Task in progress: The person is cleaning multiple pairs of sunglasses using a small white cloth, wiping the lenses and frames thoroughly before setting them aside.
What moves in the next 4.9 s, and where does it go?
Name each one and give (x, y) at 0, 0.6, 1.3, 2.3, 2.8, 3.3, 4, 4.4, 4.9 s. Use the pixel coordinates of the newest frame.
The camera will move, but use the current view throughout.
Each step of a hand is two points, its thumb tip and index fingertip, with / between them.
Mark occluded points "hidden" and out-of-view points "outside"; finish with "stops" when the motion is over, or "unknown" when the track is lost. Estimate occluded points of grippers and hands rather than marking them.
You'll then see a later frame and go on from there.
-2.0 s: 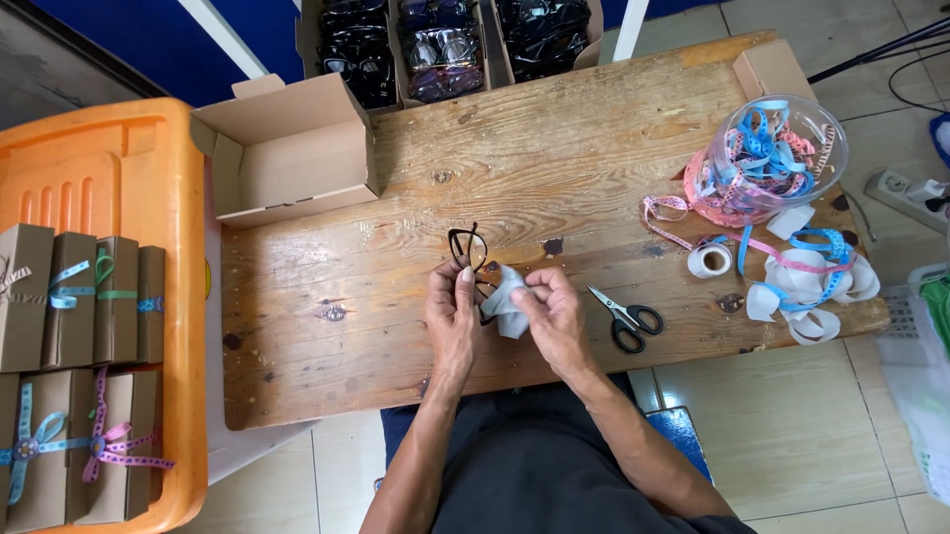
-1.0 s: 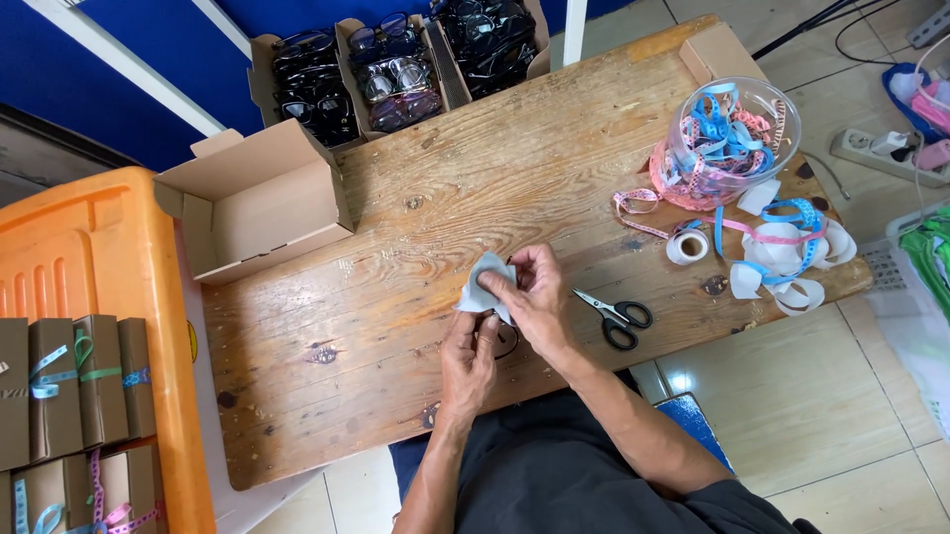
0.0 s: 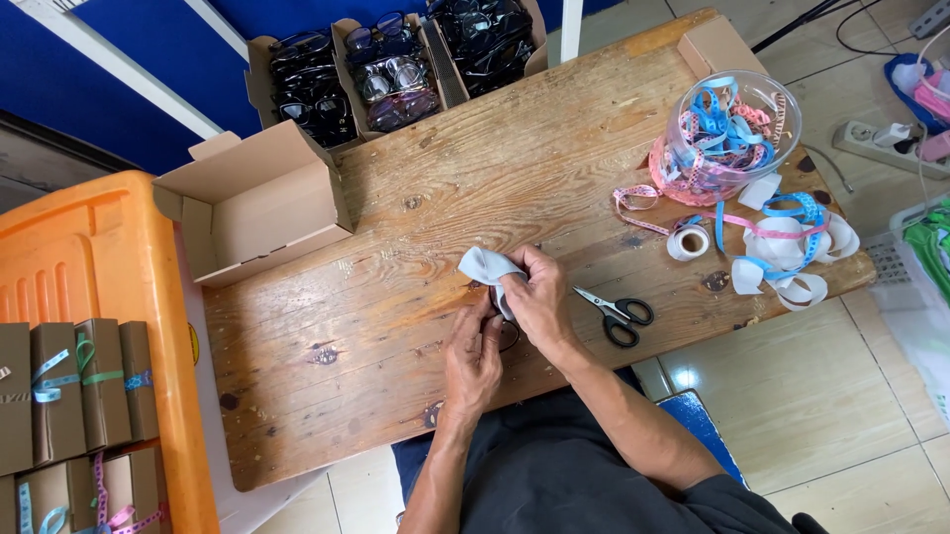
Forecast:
black-framed eyeglasses: (496, 309) (495, 310) (485, 307) (492, 312) (493, 311) (466, 300) (458, 294) stops
small white cleaning cloth: (491, 274) (495, 268) (486, 277) (502, 282) (505, 289) (546, 303) (521, 317) stops
left hand: (495, 318)/(494, 294) (490, 314)/(487, 293) (475, 315)/(468, 292) (488, 319)/(475, 292) (489, 318)/(477, 305) (458, 307)/(442, 299) (450, 300)/(434, 295) stops
right hand: (496, 270)/(491, 267) (495, 274)/(485, 268) (479, 277)/(477, 269) (502, 269)/(499, 262) (501, 274)/(497, 273) (544, 305)/(543, 304) (537, 329)/(523, 318) stops

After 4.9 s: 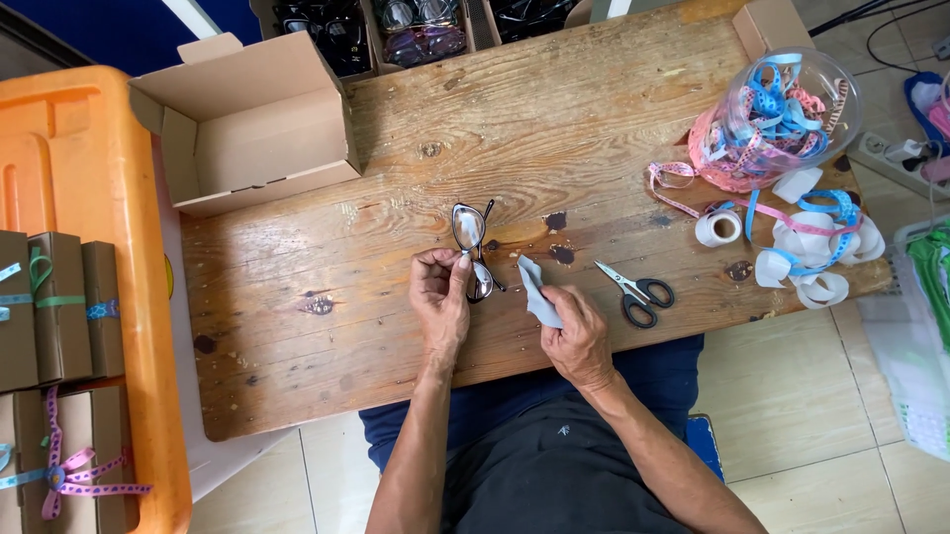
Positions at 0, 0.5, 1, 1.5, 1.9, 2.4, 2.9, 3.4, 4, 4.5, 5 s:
right hand: (549, 302)/(542, 291) (548, 314)/(535, 306) (547, 315)/(535, 307) (554, 319)/(543, 310) (553, 318)/(541, 308) (560, 318)/(544, 306) (552, 307)/(542, 299) (545, 306)/(532, 298) (541, 312)/(530, 301) (545, 307)/(534, 297) (548, 309)/(535, 299)

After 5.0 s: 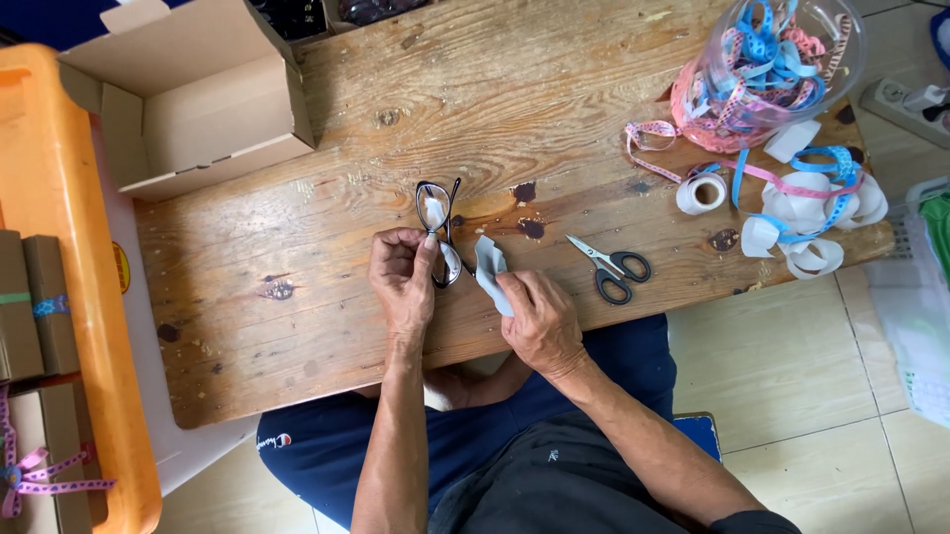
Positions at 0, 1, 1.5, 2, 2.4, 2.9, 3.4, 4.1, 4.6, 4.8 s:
black-framed eyeglasses: (439, 234) (441, 247) (440, 250) (441, 247) (436, 251) (422, 234) (410, 205) (414, 219) (421, 172) (421, 172)
small white cleaning cloth: (491, 276) (495, 279) (496, 282) (496, 289) (525, 310) (524, 247) (416, 222) (436, 237) (434, 187) (438, 188)
left hand: (430, 235)/(419, 235) (432, 250)/(423, 249) (431, 252)/(422, 249) (434, 251)/(427, 254) (426, 256)/(421, 257) (418, 239)/(402, 232) (407, 218)/(396, 204) (412, 227)/(400, 211) (420, 177)/(412, 162) (419, 173)/(410, 158)
right hand: (514, 290)/(499, 279) (516, 293)/(501, 282) (520, 297)/(504, 285) (532, 308)/(503, 288) (551, 317)/(540, 304) (529, 268)/(526, 251) (417, 224)/(419, 212) (439, 236)/(433, 233) (434, 180)/(444, 192) (439, 189)/(441, 188)

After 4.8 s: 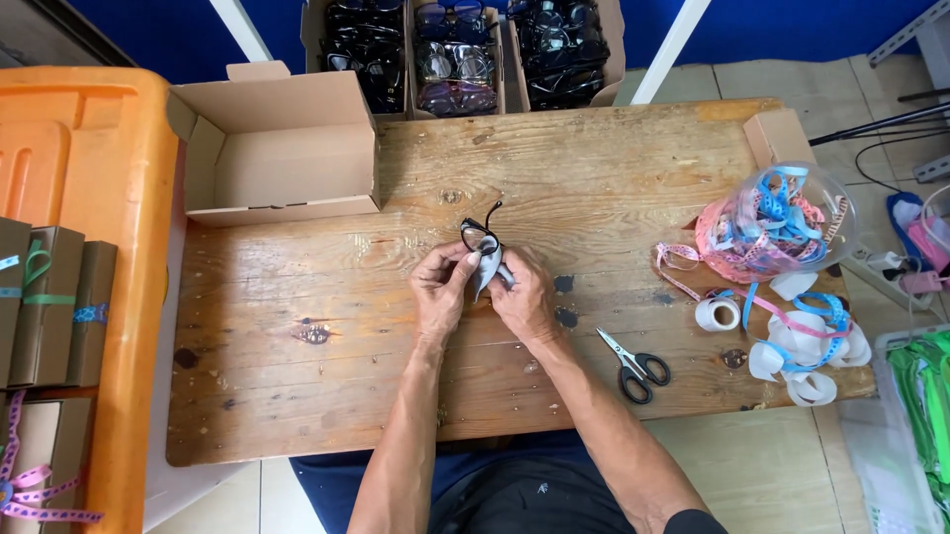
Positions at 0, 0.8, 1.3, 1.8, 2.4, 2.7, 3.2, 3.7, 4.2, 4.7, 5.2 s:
black-framed eyeglasses: (479, 251) (479, 260) (485, 274) (483, 272) (470, 254) (483, 263) (479, 265) (478, 265) (477, 267) (470, 271) (460, 267)
small white cleaning cloth: (490, 267) (479, 240) (488, 250) (481, 244) (479, 278) (487, 292) (492, 288) (494, 289) (501, 282) (498, 269) (501, 280)
left hand: (478, 252)/(472, 237) (473, 259)/(474, 253) (482, 269)/(482, 262) (480, 274)/(478, 263) (474, 271)/(467, 251) (484, 270)/(480, 254) (479, 268)/(475, 260) (475, 266)/(471, 263) (482, 272)/(473, 263) (460, 270)/(466, 254) (444, 264)/(444, 244)
right hand: (490, 267)/(494, 268) (485, 231)/(489, 251) (485, 253)/(483, 244) (482, 251)/(480, 258) (488, 284)/(488, 260) (491, 284)/(488, 276) (492, 291)/(491, 269) (502, 289)/(499, 281) (515, 282)/(505, 284) (507, 259)/(496, 268) (508, 273)/(503, 285)

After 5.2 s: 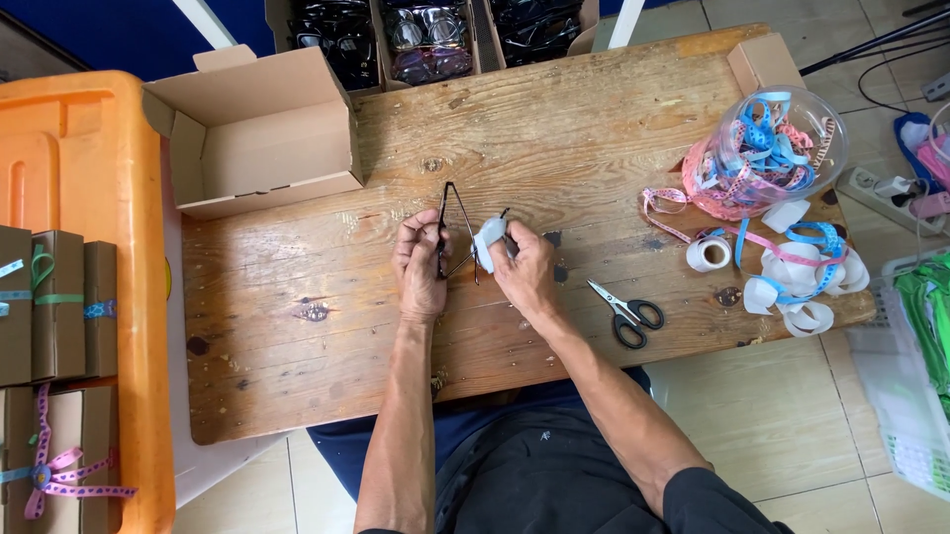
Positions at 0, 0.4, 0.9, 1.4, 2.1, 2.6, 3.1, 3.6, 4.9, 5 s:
black-framed eyeglasses: (448, 233) (458, 243) (460, 245) (459, 243) (462, 237) (475, 248) (470, 244) (466, 244) (455, 230) (453, 232)
small white cleaning cloth: (490, 242) (516, 246) (481, 243) (494, 282) (459, 295) (502, 299) (580, 258) (498, 236) (496, 266) (490, 274)
left hand: (432, 231)/(431, 212) (445, 236)/(453, 218) (445, 247)/(446, 220) (443, 243)/(438, 226) (450, 244)/(450, 232) (461, 246)/(464, 233) (457, 243)/(463, 229) (457, 242)/(471, 232) (445, 230)/(455, 213) (443, 233)/(454, 213)
right hand: (496, 235)/(493, 246) (520, 240)/(507, 260) (482, 224)/(474, 227) (491, 264)/(488, 277) (478, 290)/(471, 282) (515, 295)/(512, 277) (596, 252)/(574, 253) (484, 226)/(480, 222) (481, 250)/(475, 250) (479, 253)/(474, 247)

